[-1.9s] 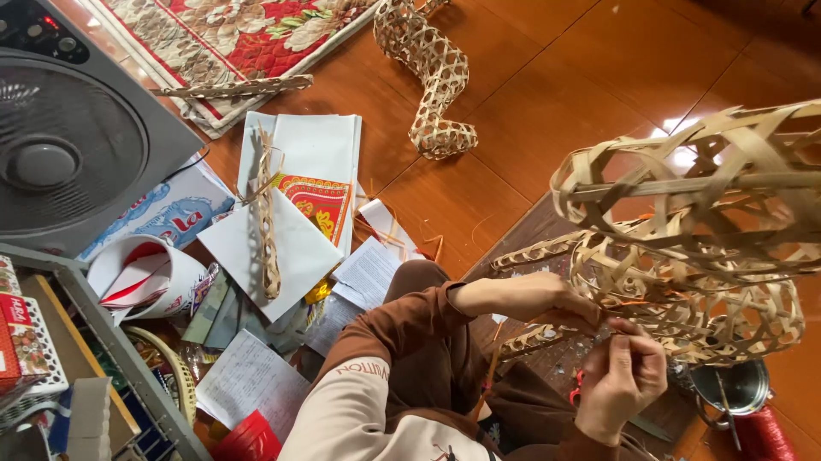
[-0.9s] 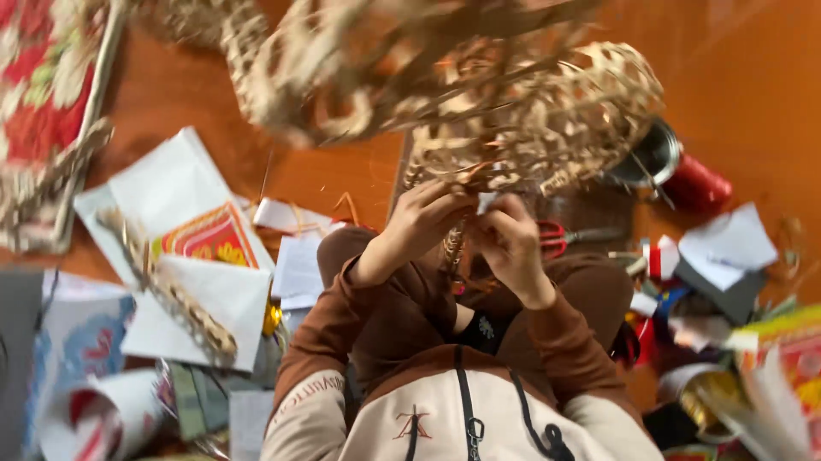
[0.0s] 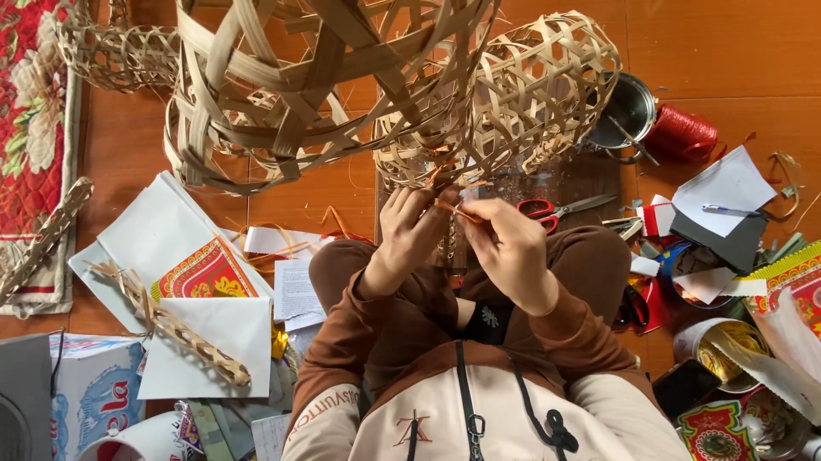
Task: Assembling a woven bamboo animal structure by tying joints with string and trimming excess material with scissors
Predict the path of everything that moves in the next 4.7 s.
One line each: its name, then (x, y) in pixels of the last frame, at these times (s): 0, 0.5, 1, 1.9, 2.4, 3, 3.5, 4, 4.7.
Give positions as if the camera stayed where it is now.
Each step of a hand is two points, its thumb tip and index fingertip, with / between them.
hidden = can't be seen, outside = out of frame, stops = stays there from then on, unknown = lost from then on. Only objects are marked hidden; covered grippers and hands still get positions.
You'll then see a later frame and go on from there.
large woven bamboo animal frame: (443, 102) (437, 104) (443, 106) (436, 113) (438, 112) (457, 97) (455, 82) stops
red-handled scissors: (558, 211) (558, 211) (558, 211) (558, 211) (558, 211) (558, 211) (554, 208) (547, 208) (535, 214)
orange tying string: (454, 209) (464, 197) (445, 196) (435, 199) (445, 193) (414, 191) (405, 191) (403, 171) (418, 168)
left hand: (451, 196)/(454, 194) (443, 207)/(444, 203) (437, 207)/(435, 207) (438, 208)/(431, 201) (439, 202)/(439, 200) (424, 201)/(418, 197) (411, 206)/(407, 200) (412, 187)/(405, 182) (413, 177)/(415, 174)
right hand: (456, 211)/(463, 207) (483, 194)/(481, 195) (454, 206)/(448, 210) (442, 207)/(431, 207) (465, 188)/(457, 184) (425, 258)/(415, 247) (525, 205)/(529, 202) (507, 208)/(534, 206) (536, 204)/(530, 213)

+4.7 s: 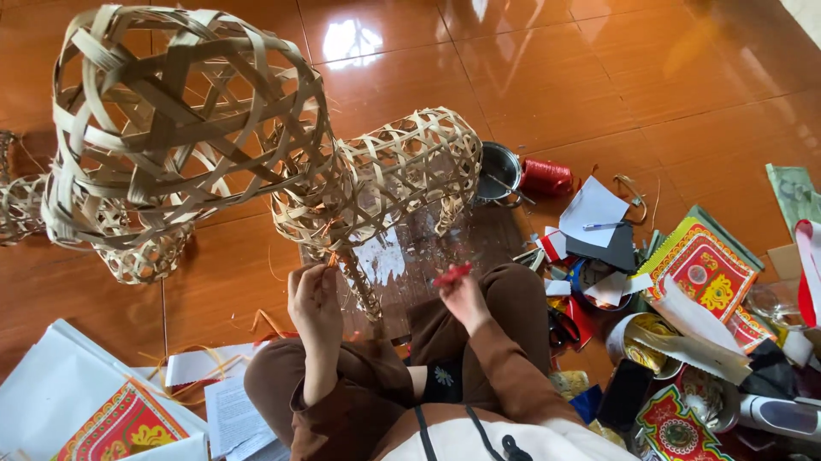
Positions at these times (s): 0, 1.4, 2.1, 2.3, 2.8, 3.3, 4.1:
large woven bamboo animal frame: (327, 173) (327, 173) (365, 162) (345, 172) (344, 161) (344, 151) (353, 149)
red-handled scissors: (453, 273) (528, 275) (569, 293) stops
orange tying string: (332, 260) (178, 357) hidden hidden hidden hidden hidden
left hand: (329, 269)/(331, 266) (184, 366)/(184, 362) (302, 257)/(274, 231) (315, 236)/(313, 228) (303, 236)/(286, 213) (374, 269)/(339, 243) (374, 266)/(361, 248)
right hand: (453, 265)/(450, 273) (536, 293)/(545, 284) (471, 237)/(469, 229) (448, 230)/(458, 219) (449, 224)/(458, 226) (444, 217)/(464, 192) (456, 205)/(466, 193)

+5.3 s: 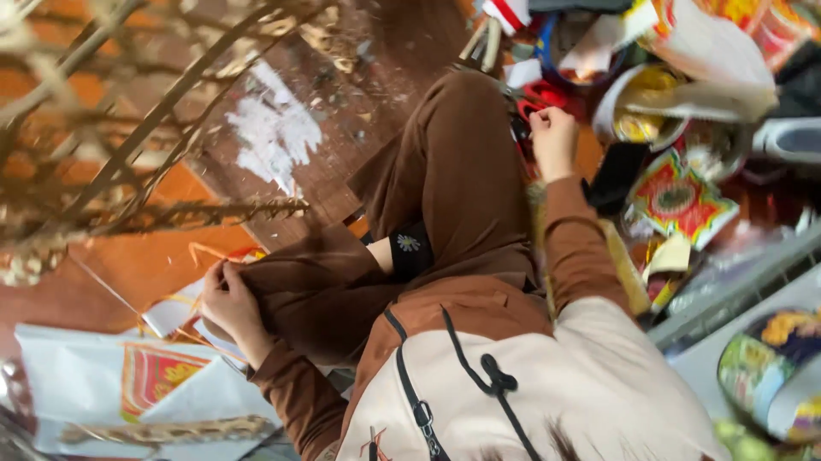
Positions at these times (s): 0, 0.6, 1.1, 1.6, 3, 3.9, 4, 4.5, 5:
long orange tying string: hidden hidden (149, 333) (197, 435) (301, 293) (281, 314) (276, 307) (297, 298) (233, 251)
left hand: (228, 263)/(225, 261) (156, 331)/(142, 331) (179, 323)/(173, 318) (233, 358)/(233, 355) (154, 434)/(159, 432) (288, 307)/(274, 299) (289, 311)/(266, 295) (235, 307)/(225, 307) (241, 265)/(206, 274)
right hand: (532, 123)/(529, 123) (396, 162)/(395, 153) (389, 171)/(389, 164) (308, 292)/(294, 281) (436, 181)/(434, 176) (278, 312)/(267, 313) (267, 319)/(264, 307) (269, 264)/(267, 267) (240, 221)/(233, 222)

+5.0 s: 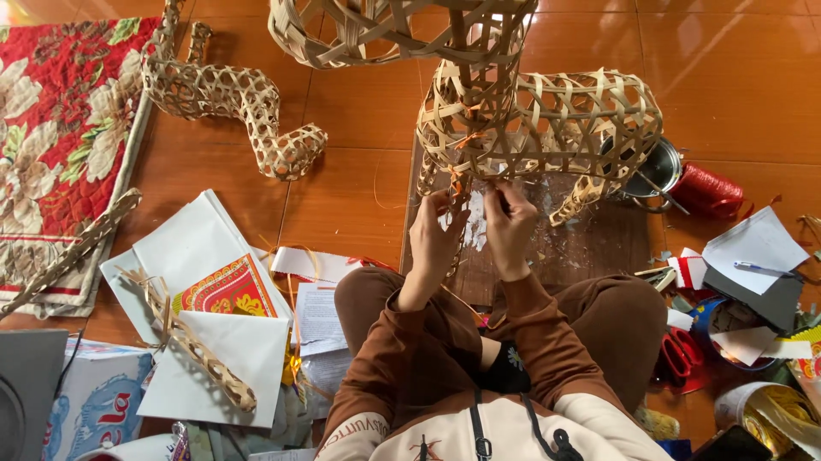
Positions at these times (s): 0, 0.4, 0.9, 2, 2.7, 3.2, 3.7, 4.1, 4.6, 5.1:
long orange tying string: (472, 199) (471, 223) (468, 249) (460, 265) (466, 253) (467, 245) (456, 257) stops
left hand: (468, 209)/(448, 198) (464, 204)/(453, 202) (475, 182)/(479, 174) (452, 240)/(453, 241) (455, 245)/(452, 241) (443, 196)/(440, 188) (448, 184)/(448, 182) (453, 186)/(454, 179) (455, 188)/(453, 179) (457, 191)/(452, 184)
right hand: (492, 187)/(488, 184) (489, 181)/(474, 170) (493, 179)/(485, 164) (456, 236)/(450, 227) (461, 244)/(462, 237) (484, 193)/(483, 197) (465, 191)/(462, 189) (468, 207)/(462, 181) (468, 219)/(461, 178) (471, 212)/(467, 182)

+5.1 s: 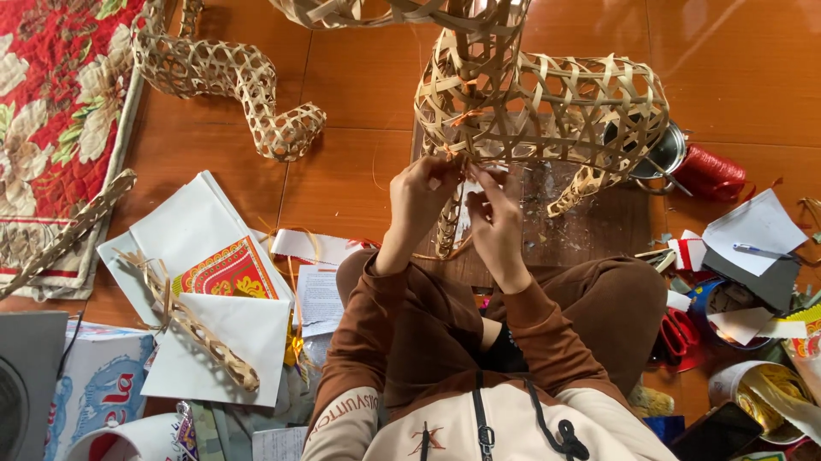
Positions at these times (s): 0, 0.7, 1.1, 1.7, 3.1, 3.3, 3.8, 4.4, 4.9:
large woven bamboo animal frame: (507, 100) (507, 100) (507, 100) (507, 100) (516, 105) (514, 106) (519, 109) (509, 110) (507, 117)
long orange tying string: (459, 248) (474, 234) (478, 229) (450, 198) (468, 176) (463, 172) (463, 174) (464, 200) (541, 258)
left hand: (457, 176)/(451, 169) (421, 173)/(417, 166) (434, 185)/(428, 184) (457, 181)/(457, 178) (444, 172)/(440, 179) (462, 186)/(457, 200) (462, 188)/(465, 191) (462, 195)/(464, 188) (457, 195)/(459, 197)
right hand: (471, 198)/(467, 167) (496, 183)/(515, 175) (494, 187)/(497, 194) (450, 203)/(458, 198) (490, 175)/(496, 182) (489, 179)/(490, 181) (490, 194)/(490, 199) (469, 212)/(464, 213) (478, 205)/(467, 177)

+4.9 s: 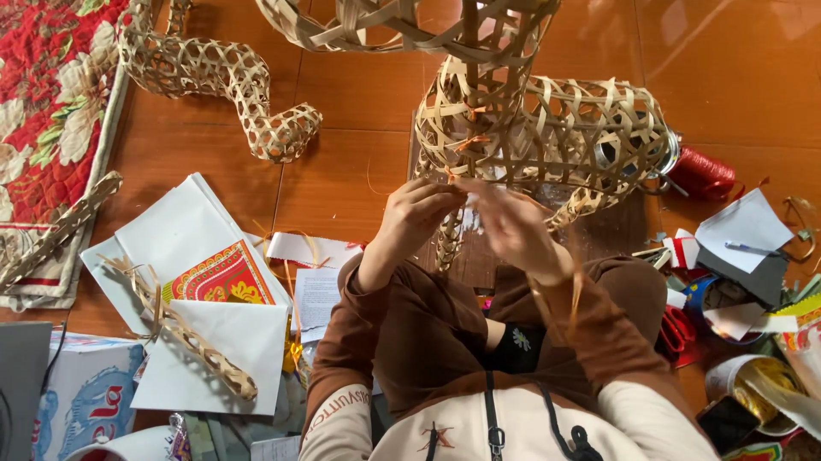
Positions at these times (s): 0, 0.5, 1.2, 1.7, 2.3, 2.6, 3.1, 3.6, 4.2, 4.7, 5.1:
large woven bamboo animal frame: (509, 122) (510, 124) (507, 126) (506, 120) (499, 127) (496, 126) (493, 107) stops
red-handled scissors: (675, 333) (675, 333) (675, 333) (675, 333) (675, 333) (675, 333) (675, 333) (654, 304) (698, 306) (445, 179) (504, 273)
long orange tying string: (545, 262) (547, 260) (534, 243) (533, 255) (539, 290) (539, 297) (457, 279) (472, 276) (376, 253) (362, 249) (380, 338)
left hand: (460, 201)/(462, 203) (452, 196)/(450, 193) (437, 184)/(438, 175) (451, 191)/(425, 176) (446, 202)/(436, 193) (454, 206)/(444, 202) (429, 236)/(428, 252) (441, 240)/(443, 250) (377, 260)/(387, 265) (356, 253)/(373, 264) (287, 297)/(292, 300)
right hand: (480, 210)/(469, 182) (473, 198)/(470, 196) (467, 201)/(454, 200) (463, 200)/(456, 194) (475, 201)/(470, 199) (478, 231)/(470, 216) (621, 310)/(627, 301) (647, 311)/(654, 292) (665, 325)/(688, 296) (459, 194)/(438, 203) (497, 283)/(501, 281)

